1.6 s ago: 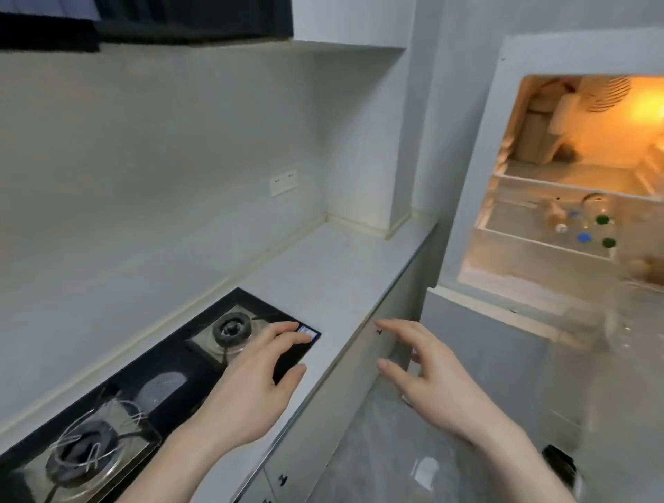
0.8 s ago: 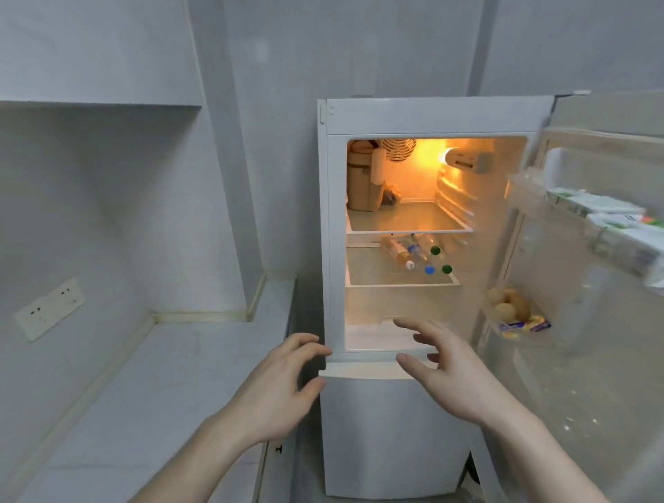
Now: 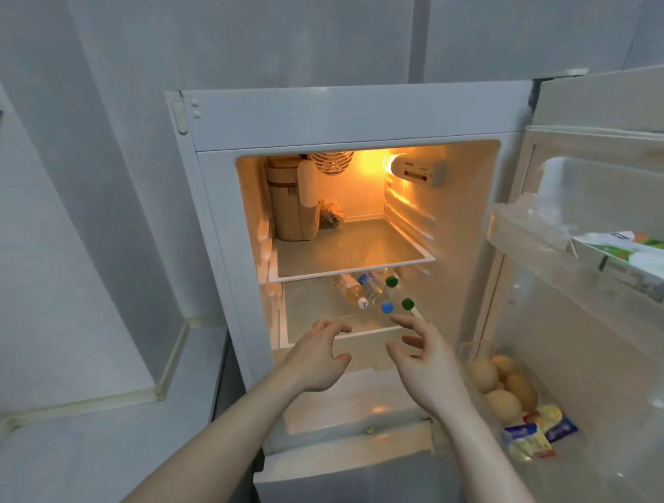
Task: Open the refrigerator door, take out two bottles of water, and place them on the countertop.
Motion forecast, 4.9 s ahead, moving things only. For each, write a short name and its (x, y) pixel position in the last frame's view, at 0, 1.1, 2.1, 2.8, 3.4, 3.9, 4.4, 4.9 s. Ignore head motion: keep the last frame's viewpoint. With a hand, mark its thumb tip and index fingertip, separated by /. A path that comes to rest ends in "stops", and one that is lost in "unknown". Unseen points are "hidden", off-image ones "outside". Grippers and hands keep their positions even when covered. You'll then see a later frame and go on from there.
white-capped bottle of pale yellow drink: (351, 288) (351, 288) (331, 301) (322, 318) (215, 494) outside outside hidden
blue-capped water bottle: (373, 291) (373, 291) (354, 301) (359, 306) (293, 427) outside outside hidden
left hand: (349, 354)/(350, 328) (360, 317)/(370, 296) (334, 328)/(335, 315) (312, 318)/(315, 313) (206, 460)/(200, 461) outside outside unknown
right hand: (389, 342)/(391, 315) (384, 322)/(385, 302) (350, 335)/(351, 322) (368, 301)/(367, 301) (298, 390)/(293, 395) outside outside unknown

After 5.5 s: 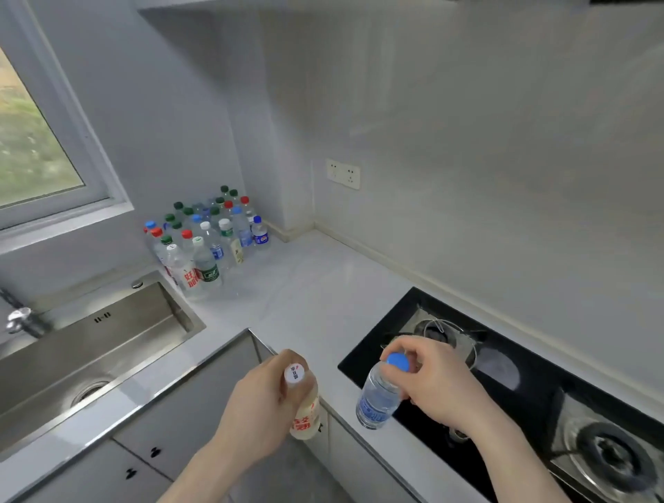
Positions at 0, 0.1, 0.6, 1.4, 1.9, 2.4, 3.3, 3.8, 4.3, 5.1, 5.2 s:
white-capped bottle of pale yellow drink: (303, 408) (275, 394) (243, 323) (225, 254) (221, 239) (215, 244) (208, 237) (208, 237) (206, 230) hidden hidden
blue-capped water bottle: (381, 393) (354, 377) (303, 317) (278, 262) (264, 249) (259, 249) (238, 251) (239, 251) (237, 252) (237, 252) hidden
left hand: (303, 372)/(296, 377) (278, 360)/(273, 366) (243, 303)/(238, 305) (229, 236)/(226, 234) (224, 228)/(223, 225) (218, 232)/(217, 232) (207, 236)/(211, 224) (206, 242)/(210, 224) (207, 240)/(212, 219) (326, 274)/(348, 262) (344, 292)/(369, 281)
right hand: (380, 365)/(380, 363) (352, 348)/(354, 346) (294, 286)/(296, 286) (262, 230)/(264, 230) (250, 222)/(250, 221) (247, 223)/(246, 223) (224, 226)/(225, 225) (226, 226)/(228, 218) (236, 234)/(237, 217) (366, 304)/(384, 272) (389, 334)/(410, 298)

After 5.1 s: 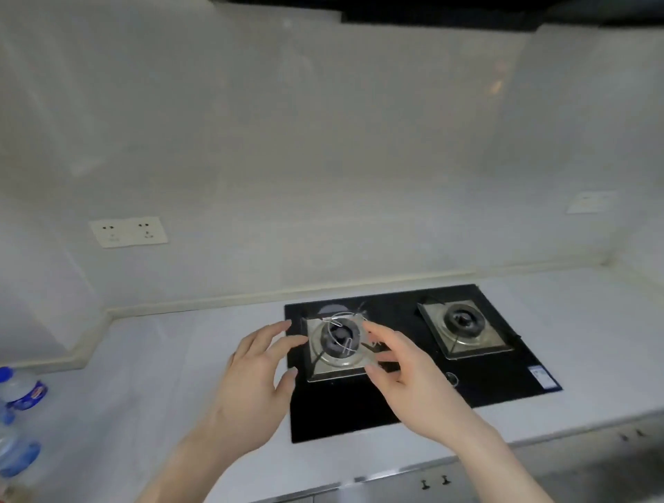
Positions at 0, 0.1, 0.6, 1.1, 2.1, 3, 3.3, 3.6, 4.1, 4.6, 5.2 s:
left hand: (286, 366)/(302, 335) (333, 370)/(351, 338) outside outside outside outside outside outside outside outside outside
right hand: (365, 362)/(359, 318) (414, 372)/(408, 325) outside outside outside outside outside outside outside outside outside

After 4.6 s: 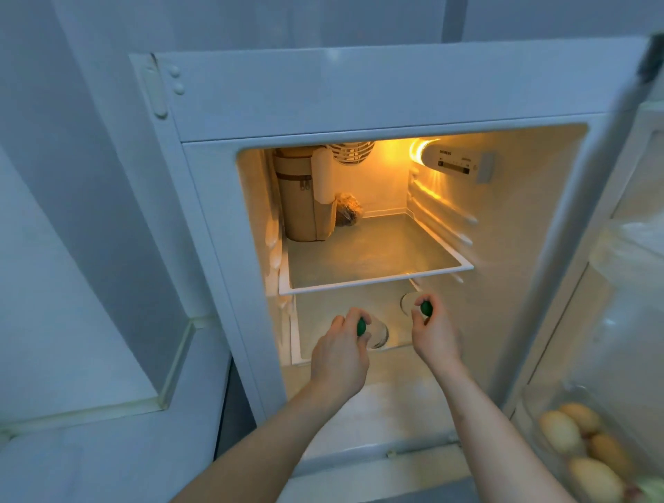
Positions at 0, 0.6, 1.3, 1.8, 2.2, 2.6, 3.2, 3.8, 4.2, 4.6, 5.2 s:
green-capped water bottle: (372, 332) outside outside hidden hidden hidden hidden hidden hidden hidden hidden
green-capped water bottle: (415, 305) (334, 453) outside hidden hidden hidden hidden hidden hidden hidden hidden
left hand: (365, 329)/(369, 320) outside outside unknown
right hand: (418, 310)/(417, 308) (330, 422)/(328, 428) outside unknown

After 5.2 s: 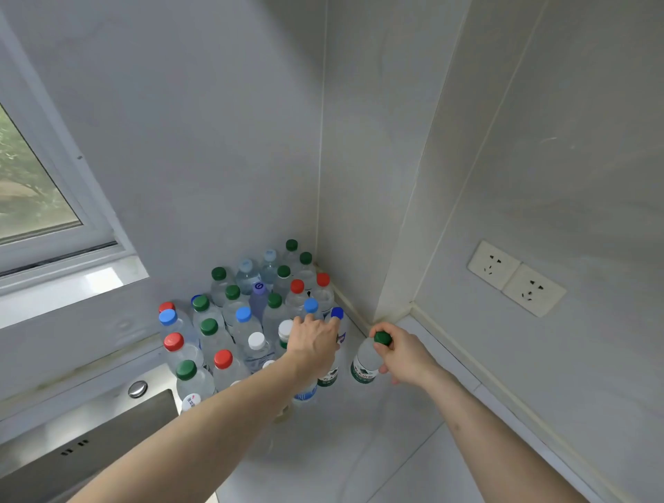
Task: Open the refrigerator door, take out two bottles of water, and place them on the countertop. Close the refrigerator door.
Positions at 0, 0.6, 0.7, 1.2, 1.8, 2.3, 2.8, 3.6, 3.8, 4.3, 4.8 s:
green-capped water bottle: (328, 366) (329, 360) (329, 360) (323, 347) (323, 347) (323, 347) hidden hidden hidden hidden hidden
green-capped water bottle: (368, 359) (350, 349) (351, 350) (348, 346) (348, 346) (348, 346) hidden hidden hidden hidden hidden
left hand: (336, 339)/(328, 326) (322, 336)/(325, 319) (320, 337)/(325, 318) (328, 386)/(337, 362) outside unknown
right hand: (379, 342)/(371, 340) (355, 325)/(347, 315) (355, 327)/(350, 310) (399, 401)/(397, 364) outside unknown

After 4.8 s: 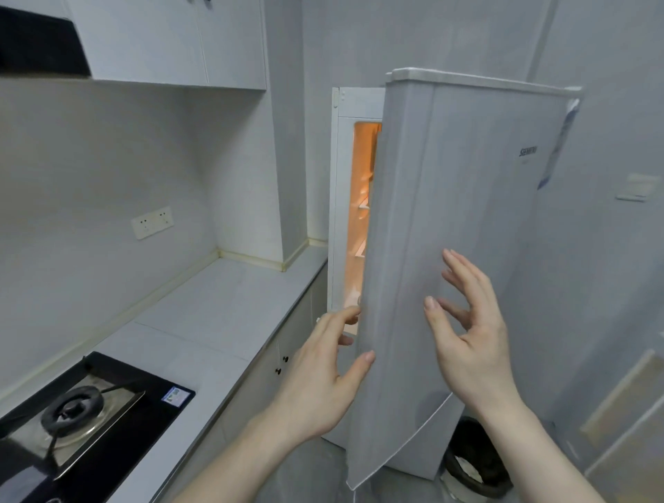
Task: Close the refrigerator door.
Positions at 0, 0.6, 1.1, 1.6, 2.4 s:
white refrigerator door: (446, 259) (410, 229) (424, 215) (418, 208) (421, 208)
left hand: (371, 352)/(366, 309) (308, 264)/(308, 254) (303, 233)/(306, 226) (311, 217)/(314, 211) (318, 209)/(321, 203)
right hand: (430, 301)/(446, 252) (407, 252)/(423, 215) (407, 229)/(425, 191) (398, 224)/(422, 186) (395, 222)/(419, 182)

